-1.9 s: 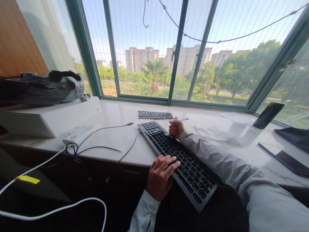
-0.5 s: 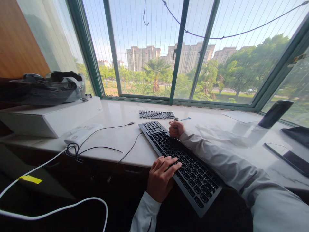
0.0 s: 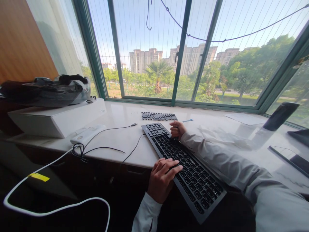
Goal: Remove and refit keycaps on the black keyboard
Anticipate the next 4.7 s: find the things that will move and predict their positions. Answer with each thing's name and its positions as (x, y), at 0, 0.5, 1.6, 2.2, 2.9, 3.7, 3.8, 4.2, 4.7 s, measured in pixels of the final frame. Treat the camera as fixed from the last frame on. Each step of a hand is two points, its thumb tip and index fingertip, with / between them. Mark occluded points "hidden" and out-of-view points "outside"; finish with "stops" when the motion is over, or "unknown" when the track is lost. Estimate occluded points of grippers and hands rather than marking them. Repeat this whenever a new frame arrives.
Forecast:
dark keycap puller tool: (174, 129) (176, 125) (173, 127) (173, 127) (180, 127) (188, 127) (185, 129) (187, 129) (185, 132)
left hand: (177, 176)/(183, 168) (177, 175)/(183, 168) (178, 178)/(183, 169) (177, 177)/(183, 168) (178, 178)/(182, 168) (183, 174)/(188, 169) stops

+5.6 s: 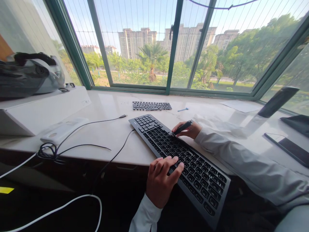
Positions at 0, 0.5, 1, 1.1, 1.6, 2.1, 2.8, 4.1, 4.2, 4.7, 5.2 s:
dark keycap puller tool: (182, 128) (184, 134) (184, 137) (185, 138) (183, 132) (183, 133) (182, 127) (183, 135) (184, 136) (183, 129) (183, 131)

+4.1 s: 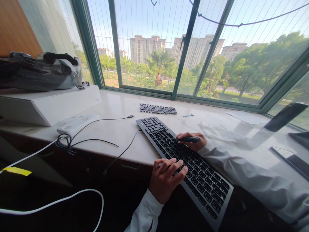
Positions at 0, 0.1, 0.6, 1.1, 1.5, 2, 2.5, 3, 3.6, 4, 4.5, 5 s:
dark keycap puller tool: (189, 139) (189, 140) (189, 134) (189, 136) (189, 137) (188, 140) (187, 137) (186, 135) (185, 131) (181, 126) (179, 126) (175, 129)

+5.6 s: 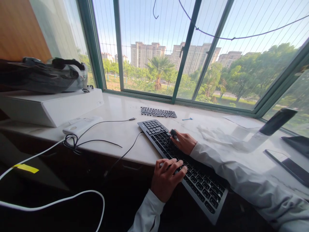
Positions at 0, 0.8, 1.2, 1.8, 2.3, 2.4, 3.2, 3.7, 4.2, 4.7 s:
black keyboard: (176, 154) (176, 154) (177, 154) (165, 157) (160, 159) (160, 159) (161, 156) (153, 144) (152, 145) (156, 144)
dark keycap puller tool: (174, 135) (184, 126) (189, 125) (197, 123) (191, 126) (190, 126) (196, 125) (188, 129) (185, 139) (184, 157)
left hand: (184, 172)/(187, 168) (184, 172)/(188, 169) (183, 172)/(187, 169) (156, 185)/(166, 178) (134, 174)/(135, 167) (133, 174)/(138, 168) (143, 165)/(150, 153) (140, 145)/(143, 139) (138, 136)/(139, 135) (187, 159)/(185, 152)
right hand: (171, 138)/(169, 134) (178, 130)/(177, 127) (185, 123)/(183, 128) (190, 121)/(188, 123) (187, 125)/(184, 124) (191, 120)/(186, 124) (195, 117)/(191, 125) (185, 128)/(184, 131) (188, 145)/(174, 134) (192, 159)/(175, 141)

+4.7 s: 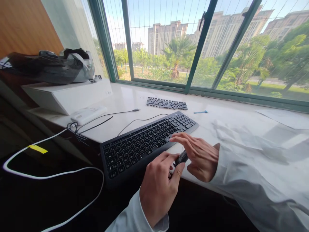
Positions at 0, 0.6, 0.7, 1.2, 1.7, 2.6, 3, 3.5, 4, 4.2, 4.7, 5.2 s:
dark keycap puller tool: (180, 160) (182, 153) (181, 150) (183, 151) (189, 144) (195, 116) (188, 116) (186, 116) (185, 119) (186, 120) (182, 118) (184, 119)
left hand: (183, 164)/(183, 155) (183, 155)/(182, 149) (181, 154)/(181, 148) (186, 154)/(186, 145) (171, 147)/(180, 142) (176, 147)/(174, 142) (165, 151)/(166, 147) (165, 151)/(165, 147) (164, 150)/(164, 147) (163, 149)/(163, 146) (167, 143)/(163, 137) (166, 140)/(165, 139)
right hand: (191, 164)/(170, 140) (191, 154)/(182, 146) (191, 153)/(181, 146) (190, 151)/(184, 142) (194, 143)/(191, 136) (189, 106)/(187, 115) (186, 105)/(184, 119) (182, 105)/(182, 120) (182, 107)/(181, 121) (184, 108)/(182, 122) (176, 109)/(177, 121) (179, 108)/(178, 124)

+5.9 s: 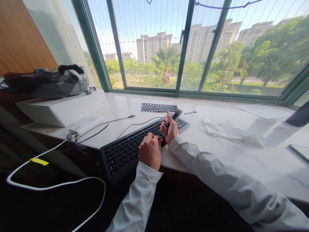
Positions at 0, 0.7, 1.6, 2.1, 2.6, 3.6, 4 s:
dark keycap puller tool: (173, 119) (173, 118) (172, 117) (168, 117) (167, 117) (164, 116) (167, 116)
right hand: (168, 111)/(168, 124) (166, 111)/(168, 123) (165, 112)/(169, 122) (160, 113)/(166, 122) unknown

